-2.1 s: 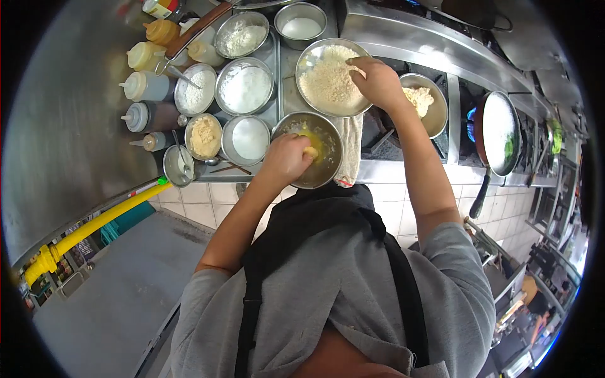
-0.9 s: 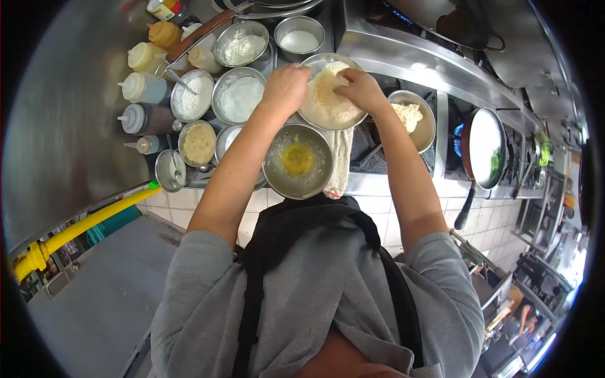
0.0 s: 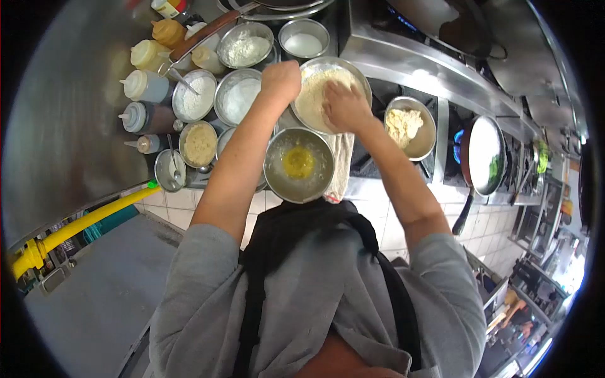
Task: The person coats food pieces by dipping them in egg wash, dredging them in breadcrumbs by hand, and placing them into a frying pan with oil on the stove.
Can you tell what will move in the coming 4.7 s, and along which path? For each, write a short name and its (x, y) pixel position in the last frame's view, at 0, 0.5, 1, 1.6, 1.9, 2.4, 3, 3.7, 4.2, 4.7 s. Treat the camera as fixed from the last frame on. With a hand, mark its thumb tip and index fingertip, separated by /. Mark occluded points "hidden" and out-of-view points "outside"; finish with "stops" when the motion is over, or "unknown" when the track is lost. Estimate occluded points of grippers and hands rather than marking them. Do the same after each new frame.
right hand: (328, 105)/(327, 87) (337, 110)/(345, 91) (319, 88)/(322, 90) (323, 94)/(324, 95) (334, 106)/(343, 99) (321, 83)/(327, 85) (330, 81)/(333, 69) (339, 104)/(346, 97) (325, 112)/(339, 98) (339, 109)/(346, 99)

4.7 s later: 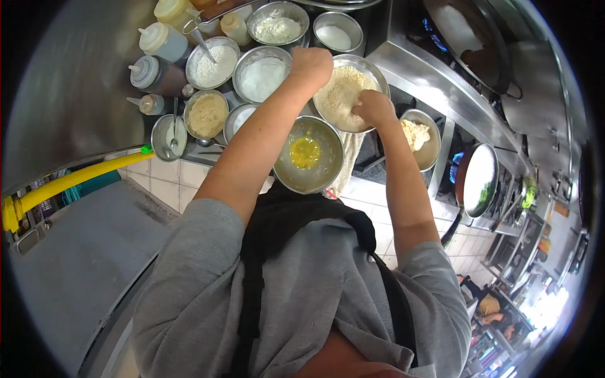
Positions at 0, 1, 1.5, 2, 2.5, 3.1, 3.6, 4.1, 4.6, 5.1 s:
large steel bowl of breadcrumbs: (351, 94) (351, 92) (350, 93) (353, 93) (350, 92) (354, 93) (369, 93) (355, 92) stops
left hand: (320, 66)/(319, 68) (317, 67)/(316, 68) (316, 68)/(315, 68) (318, 68)/(318, 69) (317, 68)/(317, 68) (321, 66)/(319, 67) (337, 71)/(336, 72) (322, 65)/(321, 68) (320, 65)/(318, 66) (326, 64)/(322, 65)
right hand: (356, 108)/(364, 100) (331, 80)/(339, 70) (342, 87)/(344, 82) (338, 81)/(341, 83) (366, 92)/(362, 83) (331, 95)/(330, 94) (354, 88)/(355, 92) (341, 86)/(340, 89) (335, 105)/(345, 98) (345, 101)/(345, 97)

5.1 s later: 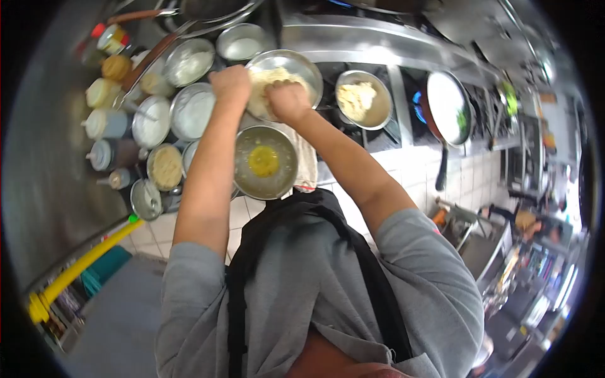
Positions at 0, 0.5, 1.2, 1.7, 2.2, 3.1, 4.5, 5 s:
breaded food piece: hidden (300, 80) outside outside stops
breaded food piece: hidden hidden hidden hidden (351, 93) (397, 78) hidden hidden
left hand: (243, 76)/(241, 78) (255, 94)/(241, 89) (222, 185)/(214, 175) (211, 190)/(207, 175) (215, 207)/(208, 191) (215, 262)/(213, 265) (209, 226)/(207, 228) (239, 229)/(236, 231)
right hand: (275, 98)/(274, 96) (310, 73)/(307, 74) outside outside (358, 100)/(359, 86) (406, 76)/(401, 75) (363, 102)/(363, 88) (366, 97)/(360, 88)

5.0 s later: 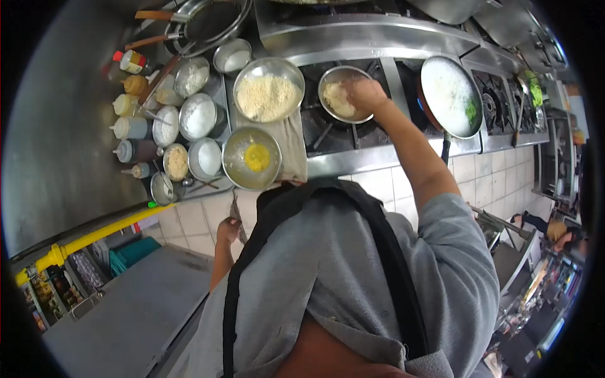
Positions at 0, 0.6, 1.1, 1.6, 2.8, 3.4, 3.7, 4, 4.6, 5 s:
breaded food piece: (342, 93) (350, 78) outside outside stops
breaded food piece: hidden hidden hidden hidden (341, 90) outside outside hidden hidden hidden
left hand: (240, 219)/(239, 222) (256, 220)/(254, 222) (261, 224)/(260, 227) (266, 230)/(265, 233) stops
right hand: (350, 92)/(345, 83) (355, 77)/(350, 74) outside outside (344, 84)/(346, 77) outside outside outside (340, 96)/(344, 89) (335, 101)/(340, 88)

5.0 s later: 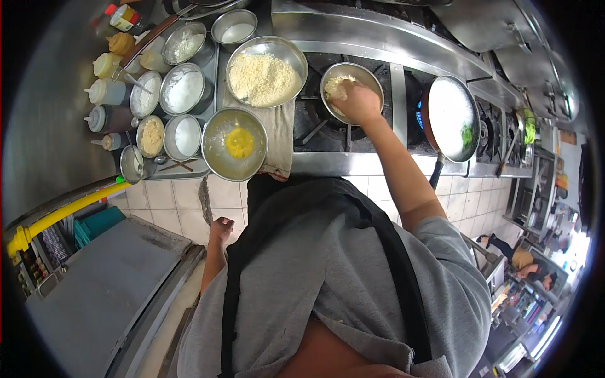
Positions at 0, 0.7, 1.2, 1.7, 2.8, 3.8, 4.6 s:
breaded food piece: (337, 89) (377, 64) outside outside hidden hidden hidden
breaded food piece: hidden (342, 92) (342, 92) (342, 92) (337, 97) outside outside
left hand: (233, 220)/(230, 223) (235, 217)/(231, 219) (233, 218)/(229, 221) (228, 227)/(225, 230) (237, 222)/(235, 225) (238, 213)/(236, 217) (245, 224)/(243, 227)
right hand: (336, 98)/(344, 85) (390, 63)/(380, 58) outside outside (341, 104)/(343, 94) outside outside

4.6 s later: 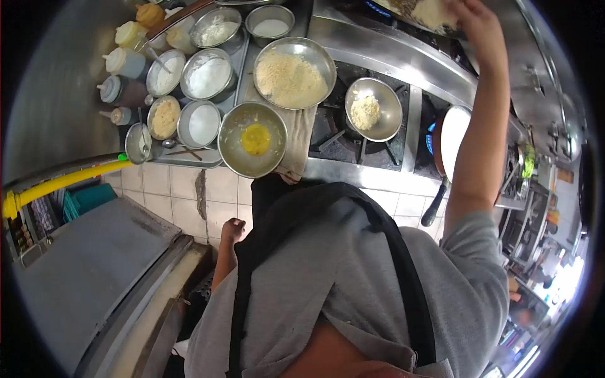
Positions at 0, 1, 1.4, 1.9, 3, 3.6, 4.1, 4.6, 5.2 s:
breaded food piece: hidden hidden hidden hidden hidden (282, 71) (286, 65) outside outside
right hand: outside (274, 65)/(277, 63) (280, 67)/(283, 56) (289, 64)/(294, 56) (275, 71)/(279, 73) (284, 71)/(286, 57) (285, 62)/(287, 61) outside outside

